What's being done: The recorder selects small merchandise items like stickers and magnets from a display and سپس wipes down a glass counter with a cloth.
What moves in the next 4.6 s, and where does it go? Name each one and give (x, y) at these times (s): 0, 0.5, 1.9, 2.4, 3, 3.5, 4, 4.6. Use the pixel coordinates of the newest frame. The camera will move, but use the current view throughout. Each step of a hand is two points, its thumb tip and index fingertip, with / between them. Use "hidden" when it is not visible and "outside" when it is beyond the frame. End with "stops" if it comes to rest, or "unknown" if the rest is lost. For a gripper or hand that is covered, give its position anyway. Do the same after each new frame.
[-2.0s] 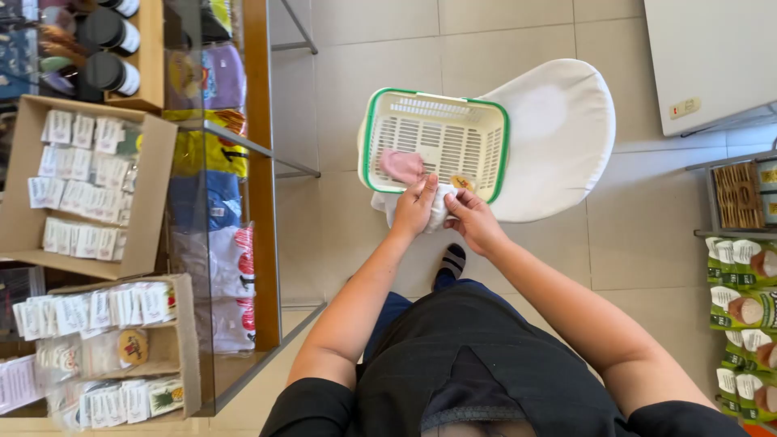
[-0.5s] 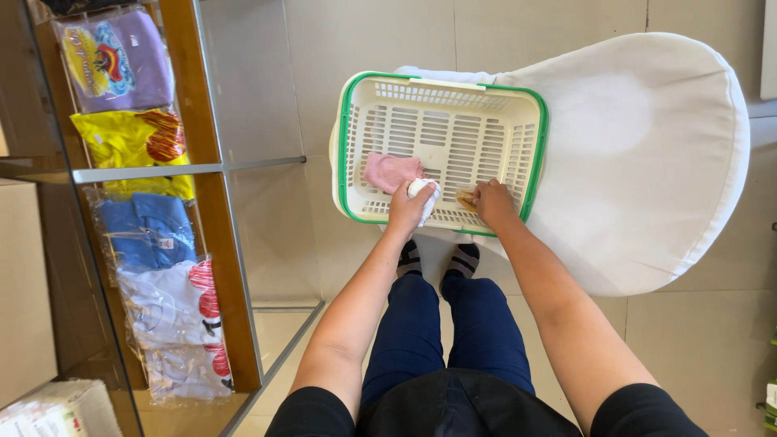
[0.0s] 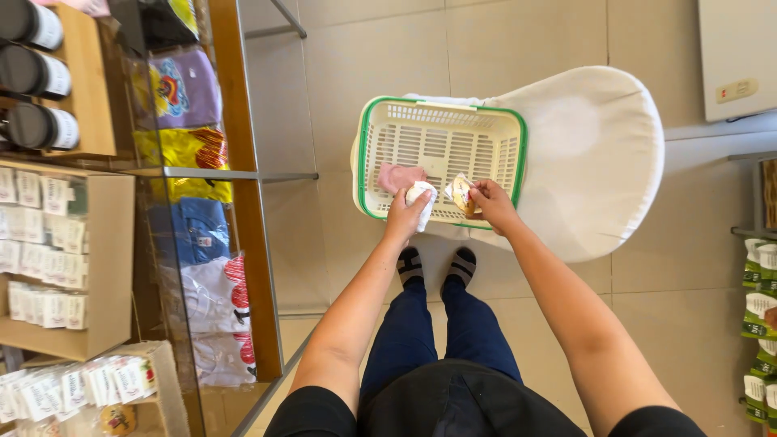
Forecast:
white cloth: (421, 202) (416, 185) (605, 304) (500, 336) (363, 369) outside outside (201, 421)
yellow oval magnet in clear packet: (460, 192) (496, 188) (575, 227) (538, 258) (386, 352) (256, 386) (197, 364) (183, 369)
left hand: (432, 193)/(420, 194) (411, 182)/(414, 171) (593, 318)/(629, 293) (481, 351)/(504, 330) (358, 368)/(353, 355) outside outside (160, 415)/(158, 399)
right hand: (472, 188)/(472, 185) (512, 198)/(515, 190) (563, 242)/(547, 231) (575, 269)/(558, 262) (402, 356)/(407, 343) (261, 398)/(265, 386) (196, 372)/(194, 354) (189, 361)/(178, 355)

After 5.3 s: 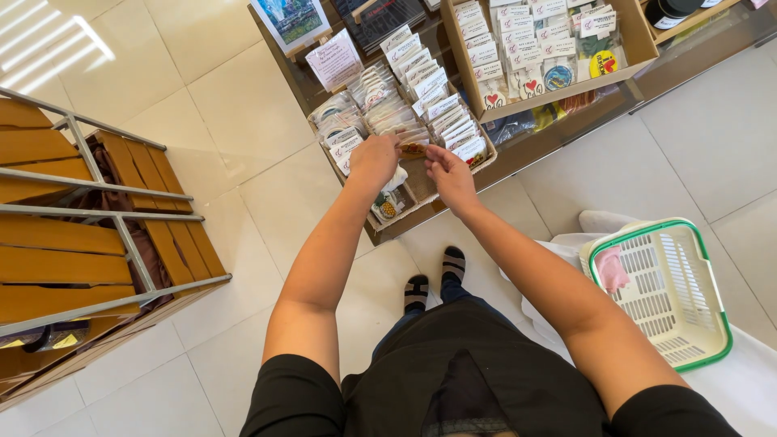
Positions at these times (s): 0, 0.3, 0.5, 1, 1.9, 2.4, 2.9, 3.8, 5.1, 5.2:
white cloth: (393, 180) (391, 175) (388, 178) (487, 185) (704, 325) (677, 318) (650, 300) (607, 285) outside outside
yellow oval magnet in clear packet: (412, 148) (408, 142) (407, 139) (431, 135) stops
yellow oval magnet in clear packet: (562, 315) (562, 315) (562, 315) (562, 315) (562, 315) (562, 315) (562, 315) (581, 312) (731, 349) (738, 344)
left hand: (394, 152)/(398, 154) (392, 147)/(393, 143) (385, 143)/(389, 140) (484, 151)/(496, 156) (734, 339)/(736, 326) (707, 320)/(690, 302) (675, 302)/(655, 294) (613, 287)/(607, 277) (768, 350)/outside (775, 337)/outside
right hand: (434, 165)/(427, 146) (427, 159)/(424, 139) (425, 160)/(426, 140) (489, 195)/(486, 187) (687, 320)/(687, 323) (690, 320)/(688, 322) (607, 321)/(608, 321) (585, 312)/(588, 316) outside/(770, 340) (776, 356)/(768, 342)

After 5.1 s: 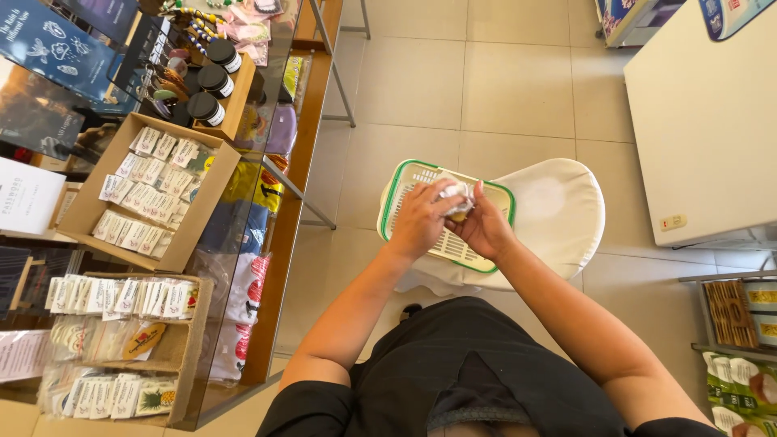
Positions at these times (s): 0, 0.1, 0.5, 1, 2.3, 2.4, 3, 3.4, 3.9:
white cloth: (454, 195) (443, 185) (450, 193) (438, 230) (230, 346) (229, 334) (223, 324) (230, 323) (232, 330)
yellow oval magnet in clear packet: (459, 212) (460, 204) (470, 221) (493, 221) (228, 305) (222, 301) (215, 303) (212, 309) (204, 307)
left hand: (446, 204)/(465, 199) (435, 195)/(455, 185) (448, 209)/(448, 188) (439, 232)/(427, 219) (220, 330)/(216, 330) (213, 324)/(197, 321) (204, 316)/(206, 312) (207, 315)/(213, 311) (203, 327)/(197, 315)
right hand: (483, 180)/(454, 188) (467, 193)/(459, 188) (479, 225)/(478, 212) (500, 222)/(506, 217) (245, 293)/(242, 286) (241, 288)/(237, 282) (233, 294)/(226, 285) (234, 305)/(223, 296) (230, 303)/(216, 287)

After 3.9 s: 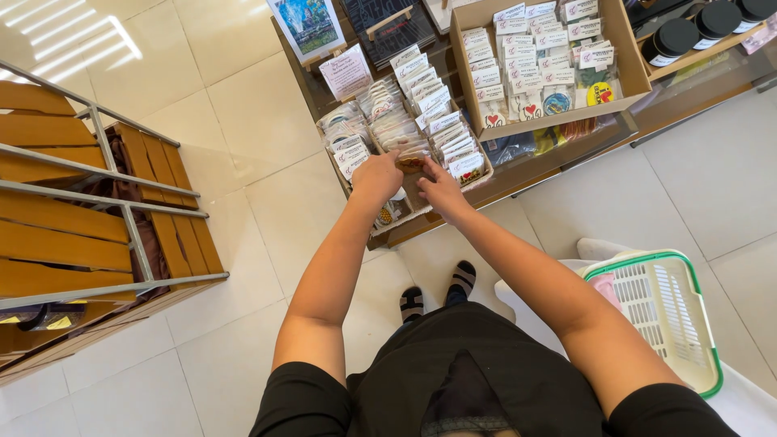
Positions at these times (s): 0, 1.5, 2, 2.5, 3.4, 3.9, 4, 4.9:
white cloth: (398, 194) (533, 309) (594, 423) (565, 371) (485, 174) (489, 161) (488, 164) (506, 208)
yellow oval magnet in clear packet: (410, 160) (384, 179) stops
left hand: (393, 169)/(396, 154) (548, 296)/(543, 299) (615, 419)/(604, 412) (582, 358)/(576, 351) (499, 173)/(497, 149) (499, 167)/(490, 145) (497, 167)/(489, 149) (512, 210)/(505, 194)
right hand: (422, 180)/(426, 157) (571, 319)/(571, 311) (627, 408)/(629, 401) (624, 393)/(622, 384) (556, 198)/(553, 189) (553, 152)/(555, 148) (550, 146)/(553, 144) (546, 164)/(560, 165)

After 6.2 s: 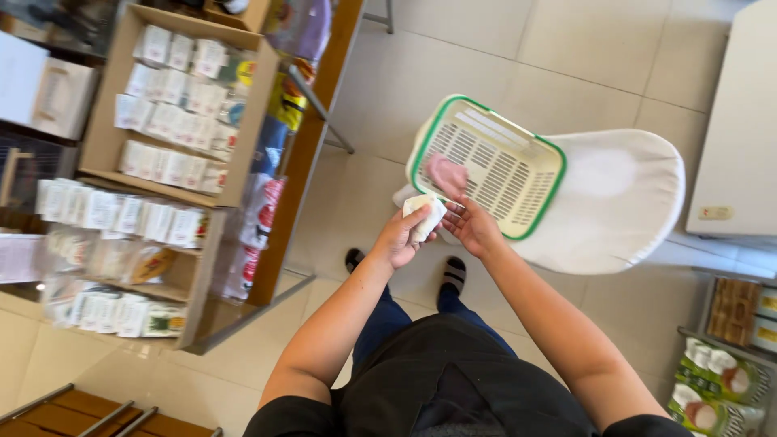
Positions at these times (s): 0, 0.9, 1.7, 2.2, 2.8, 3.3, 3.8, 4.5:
white cloth: (424, 217) (459, 197) (460, 212) (445, 261) (264, 380) (71, 364) (149, 281) (151, 302)
pink cloth: (446, 175) (446, 175) (491, 198) (459, 231) (271, 324) (92, 308) (119, 267) (140, 292)
left hand: (430, 207)/(428, 204) (465, 188)/(457, 185) (465, 207)/(456, 199) (432, 242)/(436, 240) (236, 369)/(222, 352) (40, 346)/(8, 329) (87, 281)/(61, 246) (76, 279)/(113, 273)
right hand: (463, 195)/(456, 198) (493, 189)/(494, 189) (493, 205)/(499, 204) (479, 229)/(485, 217) (314, 292)/(308, 279) (164, 263)/(170, 271) (172, 271)/(173, 232) (162, 299)/(147, 265)

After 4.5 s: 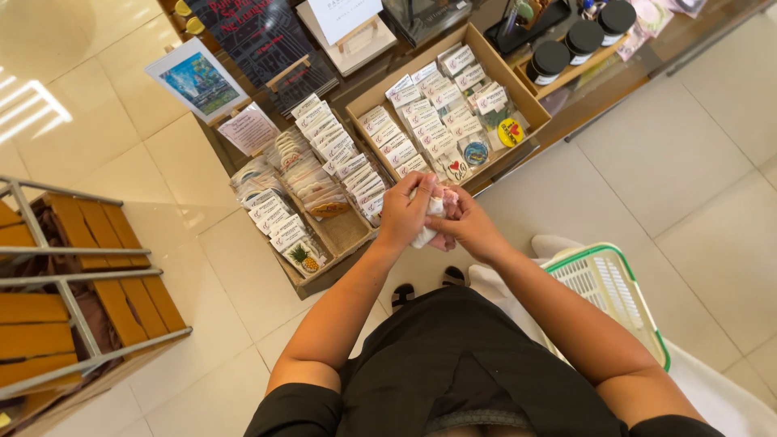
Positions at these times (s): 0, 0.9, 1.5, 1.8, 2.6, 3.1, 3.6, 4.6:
white cloth: (430, 218) (427, 229) (409, 233) (426, 238) (533, 302) (551, 286) (543, 277) (544, 282)
pink cloth: (447, 212) (438, 244) (413, 250) (429, 255) (538, 317) (552, 293) (542, 278) (553, 296)
cardboard box of packaged badges: (444, 117) (452, 126) (474, 138) (504, 160) (609, 288) (610, 311) (590, 314) (593, 318)
left hand: (434, 174)/(440, 185) (426, 197)/(415, 205) (421, 205)/(408, 212) (449, 216)/(428, 217) (560, 295)/(539, 287) (575, 285)/(558, 277) (565, 275)/(551, 271) (572, 272)/(554, 269)
right hand: (427, 220)/(434, 192) (517, 153)/(536, 148) (527, 185)/(546, 180) (549, 220)/(549, 215) (607, 357)/(613, 353) (580, 360)/(585, 364) (546, 350)/(544, 350) (565, 351)/(553, 348)

